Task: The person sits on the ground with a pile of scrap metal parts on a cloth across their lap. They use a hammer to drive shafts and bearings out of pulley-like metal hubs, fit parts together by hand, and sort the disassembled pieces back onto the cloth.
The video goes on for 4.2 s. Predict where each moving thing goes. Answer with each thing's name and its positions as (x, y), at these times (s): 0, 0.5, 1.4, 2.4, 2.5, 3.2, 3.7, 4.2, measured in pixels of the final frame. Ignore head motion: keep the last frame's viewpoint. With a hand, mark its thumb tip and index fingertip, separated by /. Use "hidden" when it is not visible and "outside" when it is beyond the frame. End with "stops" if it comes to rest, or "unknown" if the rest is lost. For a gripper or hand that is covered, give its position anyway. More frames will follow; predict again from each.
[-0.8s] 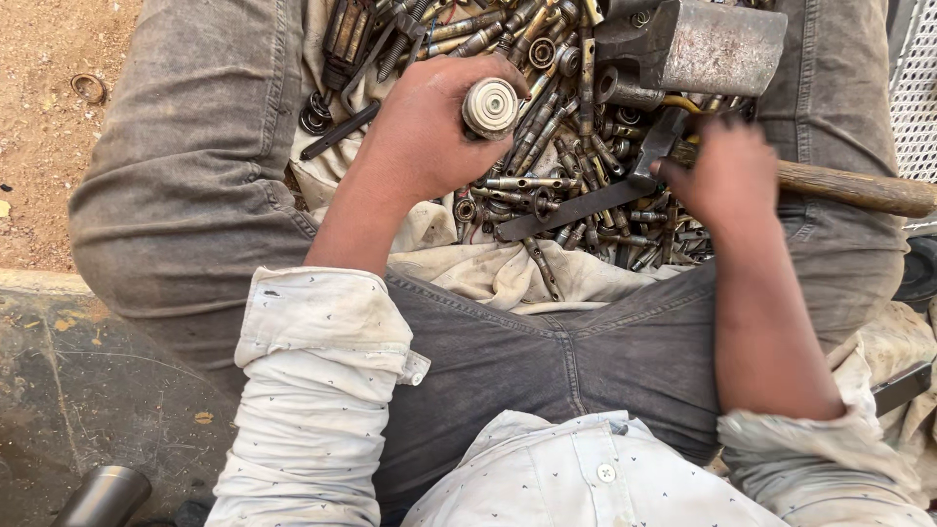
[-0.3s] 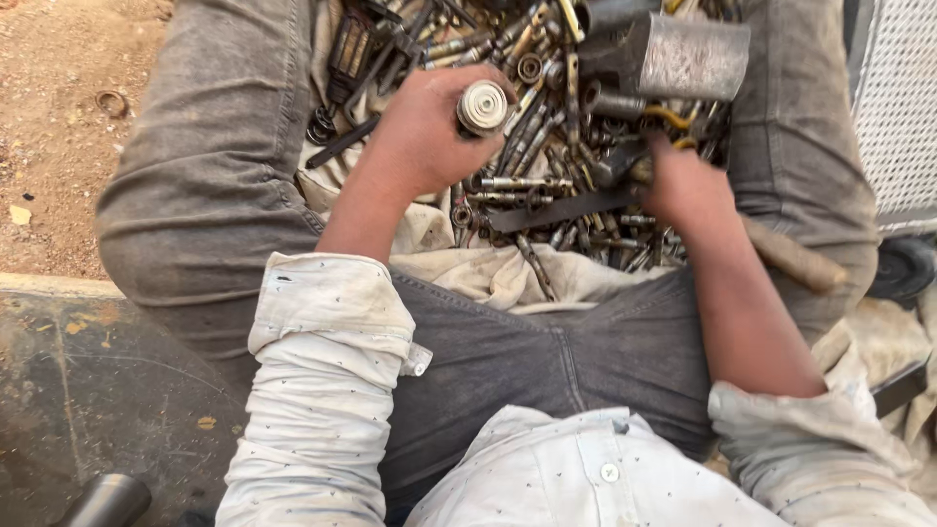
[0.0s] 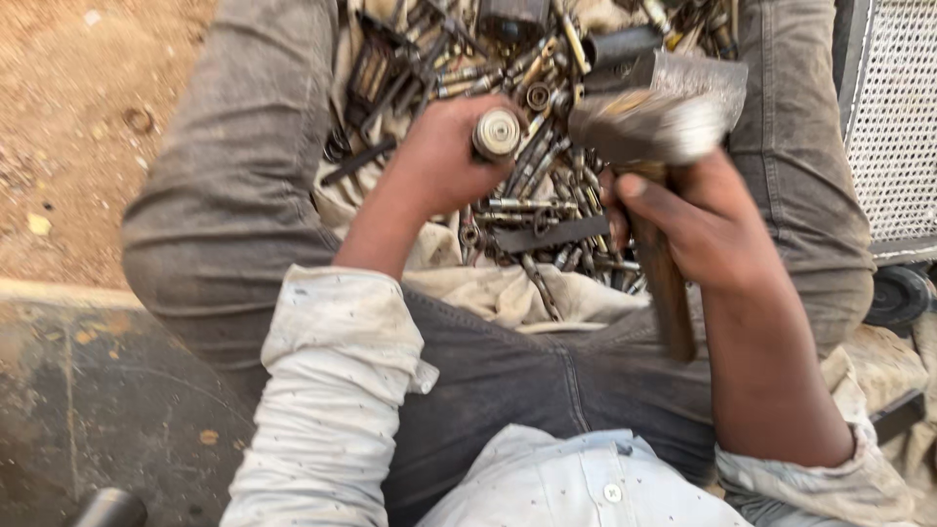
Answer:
wooden-handled hammer: (654, 205) (626, 211) (605, 261) stops
metal shaft with round bearing: (496, 133) (502, 144) (480, 145) (462, 154) (459, 148) (488, 167) (492, 158) (444, 184)
left hand: (510, 162)/(521, 126) (514, 166)/(521, 131) (513, 193)/(497, 128) (488, 166)/(480, 143) (487, 150)/(478, 142) (508, 139)/(500, 147) (510, 141)/(501, 149) (476, 211)/(467, 176)
right hand: (635, 189)/(630, 135) (585, 178)/(581, 149) (566, 228)/(582, 175) (520, 192)/(525, 163) (520, 191)/(525, 165) (509, 201)/(506, 154) (546, 199)/(549, 182) (512, 258)/(492, 224)

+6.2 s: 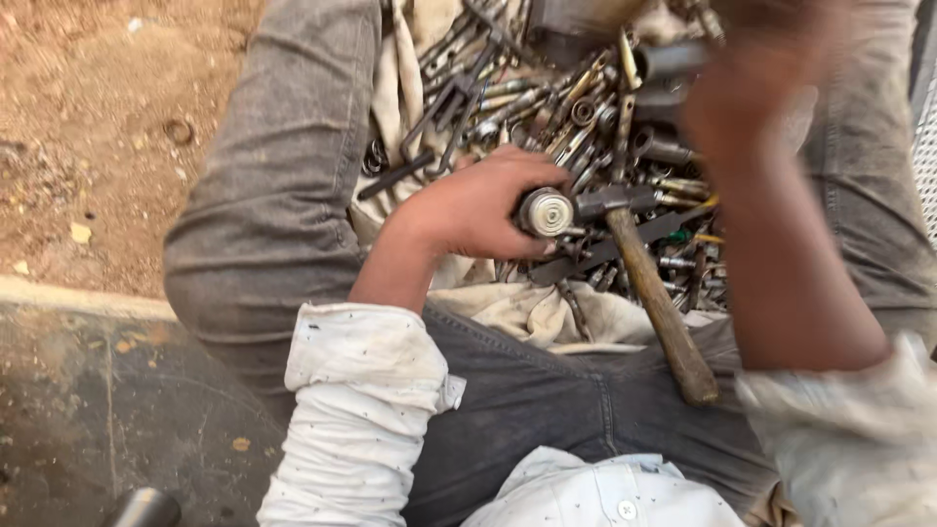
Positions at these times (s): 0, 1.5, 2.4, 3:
metal shaft with round bearing: (548, 214) (568, 189) hidden hidden
grey metal disc with rusty shaft: hidden (674, 197) (556, 127) (471, 150)
left hand: (555, 261)/(573, 186) (604, 214)/(603, 112) (585, 182)/(584, 142) (569, 173)/(559, 148)

